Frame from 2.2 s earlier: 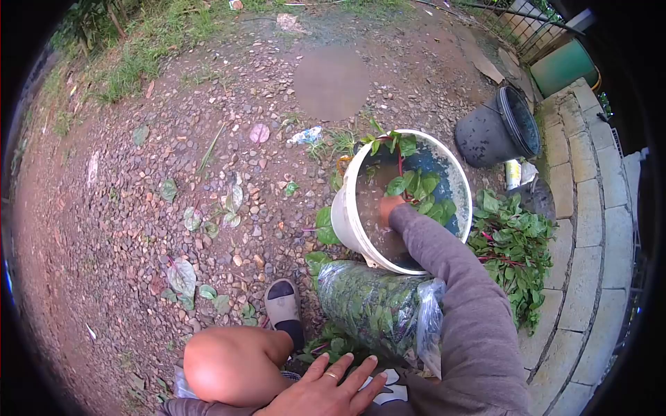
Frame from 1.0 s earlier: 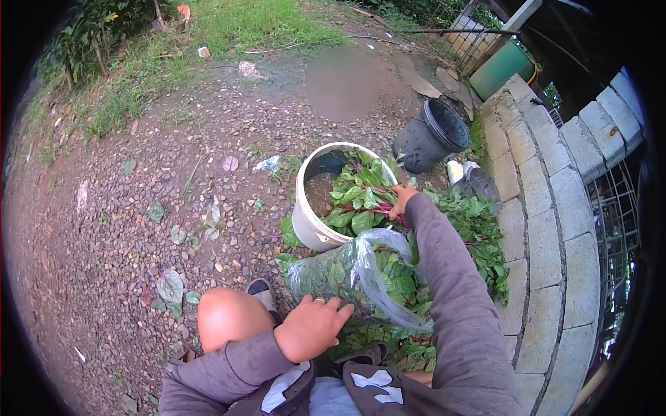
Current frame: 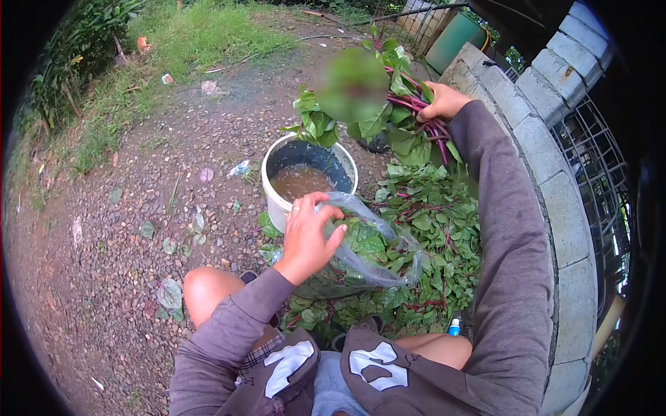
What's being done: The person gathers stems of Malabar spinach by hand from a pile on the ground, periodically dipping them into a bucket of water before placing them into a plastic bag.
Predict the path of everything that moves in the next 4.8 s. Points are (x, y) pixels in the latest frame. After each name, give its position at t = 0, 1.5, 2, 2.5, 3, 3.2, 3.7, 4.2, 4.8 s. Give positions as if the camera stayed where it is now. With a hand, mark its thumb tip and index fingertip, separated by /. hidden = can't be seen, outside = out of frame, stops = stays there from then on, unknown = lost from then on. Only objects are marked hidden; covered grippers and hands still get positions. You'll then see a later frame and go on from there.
bunch of Malabar spinach: (383, 104) (326, 226) (344, 250) (314, 242) (332, 230) (338, 223) (330, 230) (318, 213) (347, 221)
clear plastic bag of greens: (352, 255) (339, 264) (351, 265) (339, 259) (343, 255) (339, 250) (329, 251) (330, 240) (334, 239)
left hand: (343, 229)/(337, 216) (309, 200)/(308, 180) (330, 245)/(337, 197) (325, 236)/(324, 192) (365, 220)/(390, 200) (394, 247)/(392, 238) (340, 227)/(319, 222) (374, 239)/(366, 216) (407, 254)/(417, 225)
right hand: (420, 118)/(416, 93) (369, 272)/(357, 243) (397, 268)/(380, 249) (366, 248)/(359, 223) (386, 251)/(380, 226) (390, 260)/(386, 239) (388, 258)/(383, 229) (369, 249)/(370, 217) (411, 235)/(408, 236)

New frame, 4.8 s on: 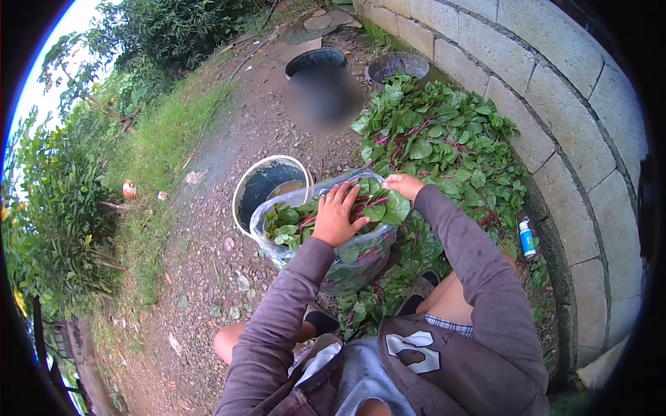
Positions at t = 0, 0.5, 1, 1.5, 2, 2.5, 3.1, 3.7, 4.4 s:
bunch of Malabar spinach: (317, 216) (313, 221) (319, 215) (324, 209) (268, 220) (299, 233) (302, 252) stops
clear plastic bag of greens: (328, 234) (330, 224) (337, 223) (342, 228) (301, 235) (301, 241) (302, 248) stops
bunch of Malabar spinach: hidden hidden hidden hidden hidden hidden hidden (374, 220) (373, 237)
left hand: (367, 219)/(356, 185) (377, 216)/(372, 209) (345, 234)/(342, 205) (253, 232)/(259, 230) (186, 261)/(190, 264) (210, 249)/(213, 254) (399, 269)/(404, 267) (397, 239)/(394, 239) (384, 251)/(388, 252)
right hand: (382, 186)/(382, 190) (371, 152)/(380, 172) (401, 131)/(401, 149) (384, 143)/(379, 147) (324, 109)/(327, 125) (311, 156)/(308, 152) (408, 229)/(410, 230) (408, 229)/(410, 229) (421, 224)/(419, 224)

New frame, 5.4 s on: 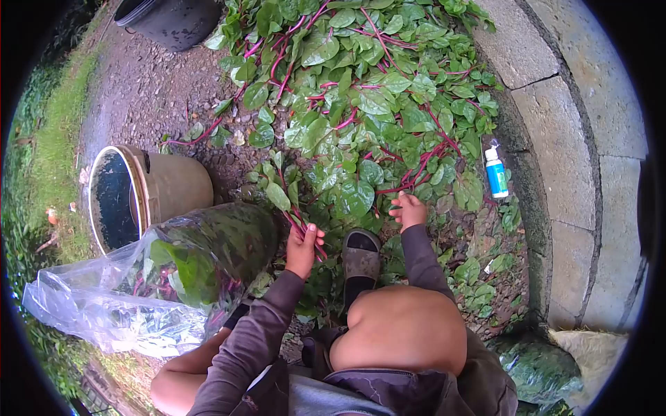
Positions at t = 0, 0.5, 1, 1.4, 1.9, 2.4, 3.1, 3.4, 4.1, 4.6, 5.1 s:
bunch of Malabar spinach: (289, 208) (300, 182) (306, 181) (281, 195) (295, 195) (301, 190) (297, 187) (300, 188) (281, 205) (289, 209) (261, 206)
left hand: (313, 225)/(313, 227) (329, 212)/(322, 197) (317, 213)/(317, 213) (309, 218)/(314, 218) (309, 219)/(307, 212) (309, 221)/(309, 216) (314, 215)/(315, 209) (314, 213)/(314, 211) (298, 228)/(300, 229) (307, 232)/(306, 225) (285, 230)/(278, 227)
right hand: (401, 191)/(398, 194) (367, 183)/(371, 186) (398, 175)/(406, 180) (390, 173)/(394, 177) (397, 160)/(402, 152) (425, 179)/(429, 178) (370, 172)/(370, 159) (421, 148)/(423, 146) (412, 190)/(408, 179) (346, 220)/(339, 218) (367, 130)/(366, 129)

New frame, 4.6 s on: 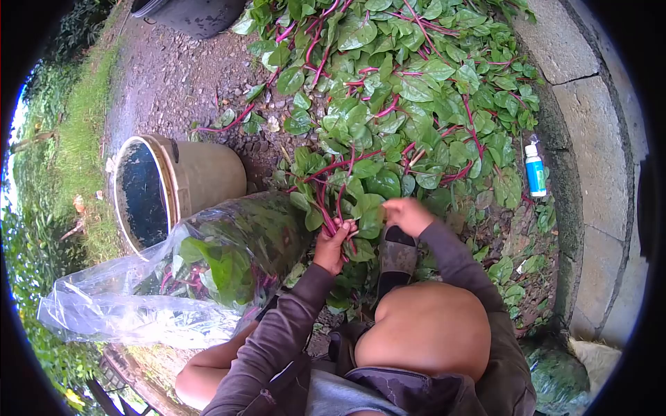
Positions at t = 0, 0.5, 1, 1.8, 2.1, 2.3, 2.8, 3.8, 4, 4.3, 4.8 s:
bunch of Malabar spinach: (328, 200) (299, 196) (324, 193) (321, 189) (330, 194) (339, 196) (328, 196) (337, 191) (350, 177) (336, 187) (332, 188)
left hand: (346, 224)/(345, 217) (324, 222)/(317, 218) (349, 218)/(343, 208) (339, 207)/(338, 200) (343, 216)/(341, 203) (346, 221)/(345, 209) (343, 220)/(340, 207) (350, 213)/(347, 204) (356, 202)/(362, 200) (351, 209)/(347, 201) (349, 211)/(343, 201)
right hand: (386, 213)/(379, 210) (411, 120)/(410, 118) (324, 163)/(310, 140) (351, 199)/(351, 197) (417, 150)/(433, 161) (413, 142)/(438, 149) (435, 173)/(440, 157) (437, 182)/(446, 182) (360, 210)/(367, 204) (411, 163)/(414, 159) (428, 174)/(435, 168)

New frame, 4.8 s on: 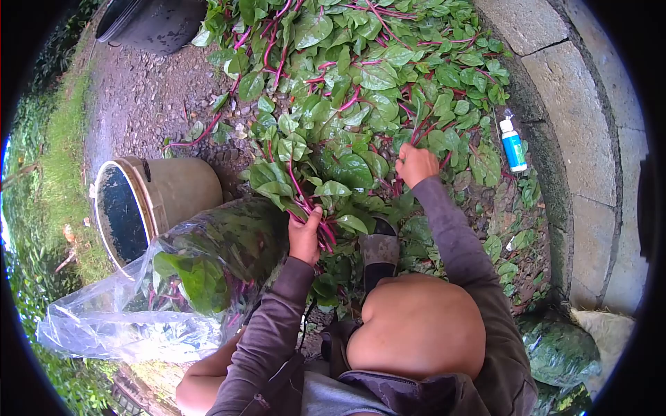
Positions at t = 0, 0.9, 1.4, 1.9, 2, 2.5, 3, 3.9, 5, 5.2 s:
bunch of Malabar spinach: (300, 187) (317, 179) (308, 187) (301, 179) (307, 173) (306, 183) (299, 183) (296, 181) (308, 177) (307, 177)
left hand: (319, 209)/(312, 199) (332, 199)/(332, 192) (322, 214)/(321, 205) (326, 210)/(317, 194) (330, 209)/(319, 192) (323, 212)/(316, 200) (317, 209)/(310, 199) (322, 206)/(309, 199) stops
right hand: (398, 161)/(405, 154) (339, 226)/(332, 191) (407, 172)/(408, 175) (335, 183)/(347, 182) (320, 190)/(321, 184) (410, 158)/(407, 169) (388, 153)/(389, 154) (350, 95)/(351, 103) (325, 89)/(323, 92) (329, 70)/(329, 70)

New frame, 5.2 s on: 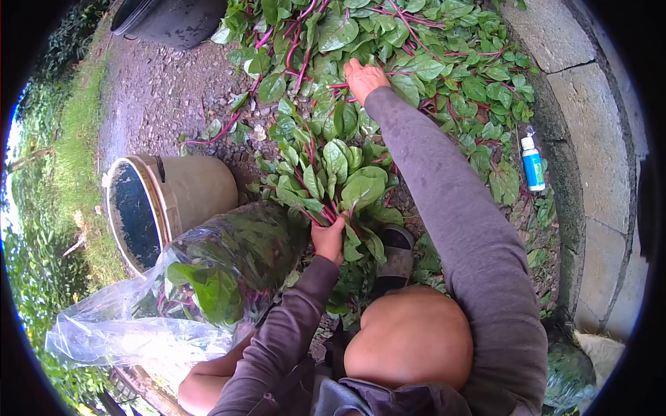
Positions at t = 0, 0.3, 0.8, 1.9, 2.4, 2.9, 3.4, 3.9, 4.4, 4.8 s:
bunch of Malabar spinach: (326, 185) (324, 185) (331, 183) (335, 190) (337, 192) (328, 193) (328, 187) (328, 189) (333, 179) (309, 154)
left hand: (345, 214)/(331, 203) (343, 214)/(330, 203) (347, 213)/(335, 204) (346, 214)/(334, 204) (343, 219)/(335, 207) (346, 218)/(336, 208) (345, 214)/(335, 204) (342, 213)/(334, 204) (336, 204)/(353, 197) (346, 219)/(342, 186)
right hand: (354, 76)/(353, 76) (383, 120)/(382, 118) (432, 165)/(438, 160) (399, 189)/(401, 187) (470, 166)/(471, 169) (379, 194)/(383, 191) (355, 204)/(359, 204) (351, 202)/(357, 205) (346, 233)/(364, 184) (338, 205)/(340, 191)

